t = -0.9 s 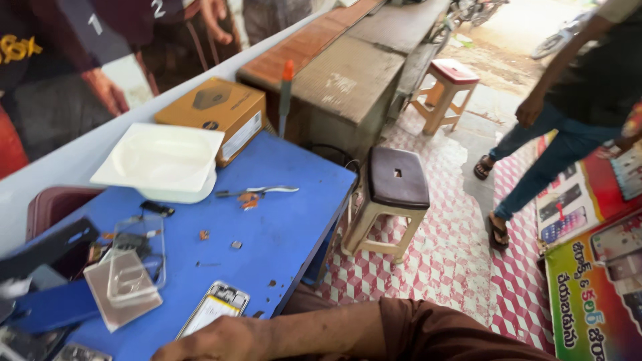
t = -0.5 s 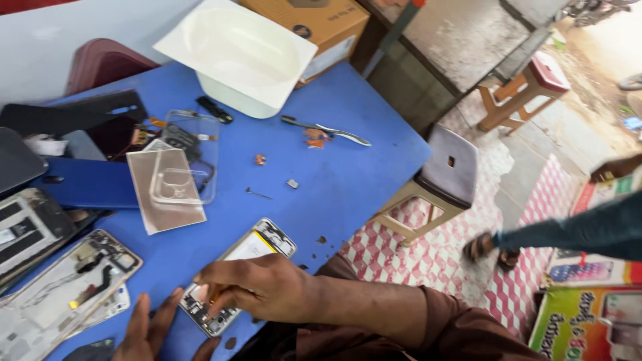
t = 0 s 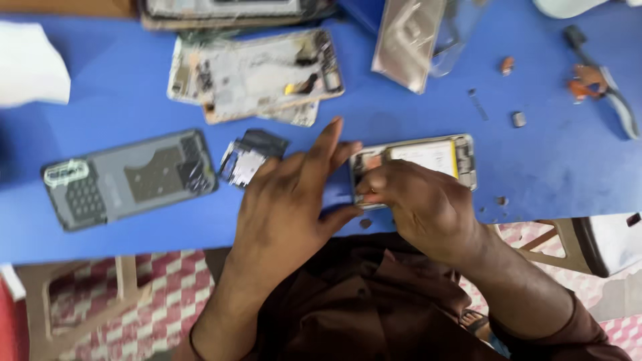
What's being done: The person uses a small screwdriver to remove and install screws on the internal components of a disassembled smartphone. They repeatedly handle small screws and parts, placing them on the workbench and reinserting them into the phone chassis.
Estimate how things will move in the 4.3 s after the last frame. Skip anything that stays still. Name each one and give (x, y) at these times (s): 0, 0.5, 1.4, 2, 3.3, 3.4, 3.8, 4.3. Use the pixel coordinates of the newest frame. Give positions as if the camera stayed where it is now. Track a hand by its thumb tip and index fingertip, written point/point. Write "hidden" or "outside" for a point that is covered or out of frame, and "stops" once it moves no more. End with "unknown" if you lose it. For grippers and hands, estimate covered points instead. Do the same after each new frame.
small orange screwdriver: hidden hidden (591, 129) (546, 151) (553, 137) (549, 135) (564, 126) (590, 120)
left hand: (361, 217)/(333, 123) (356, 222)/(328, 134) (347, 174)/(324, 114) (308, 193)/(288, 157) (373, 220)/(350, 161) (375, 216)/(349, 146) (373, 215)/(346, 135) (381, 203)/(367, 143)
right hand: (373, 191)/(369, 182) (378, 182)/(370, 176) (557, 132)/outside (514, 142)/(589, 120) (529, 133)/(526, 134) (532, 128)/(519, 133) (534, 130)/(618, 102) (565, 119)/outside

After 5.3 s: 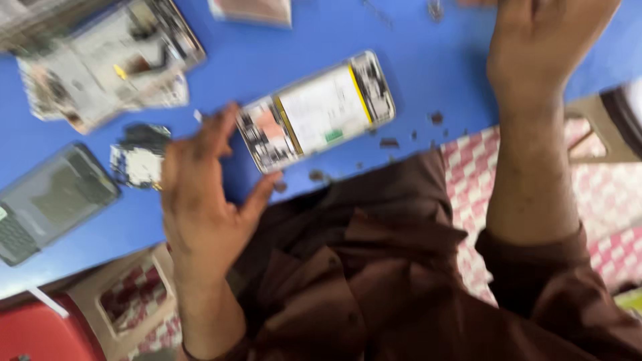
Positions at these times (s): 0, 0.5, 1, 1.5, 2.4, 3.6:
small orange screwdriver: outside outside outside (519, 11) outside outside
left hand: (285, 183)/(230, 117) (274, 194)/(218, 135) (274, 195)/(213, 129) (274, 203)/(216, 141) (267, 191)/(204, 131) (271, 193)/(216, 138)
right hand: outside (491, 1)/outside outside (490, 23)/outside outside outside

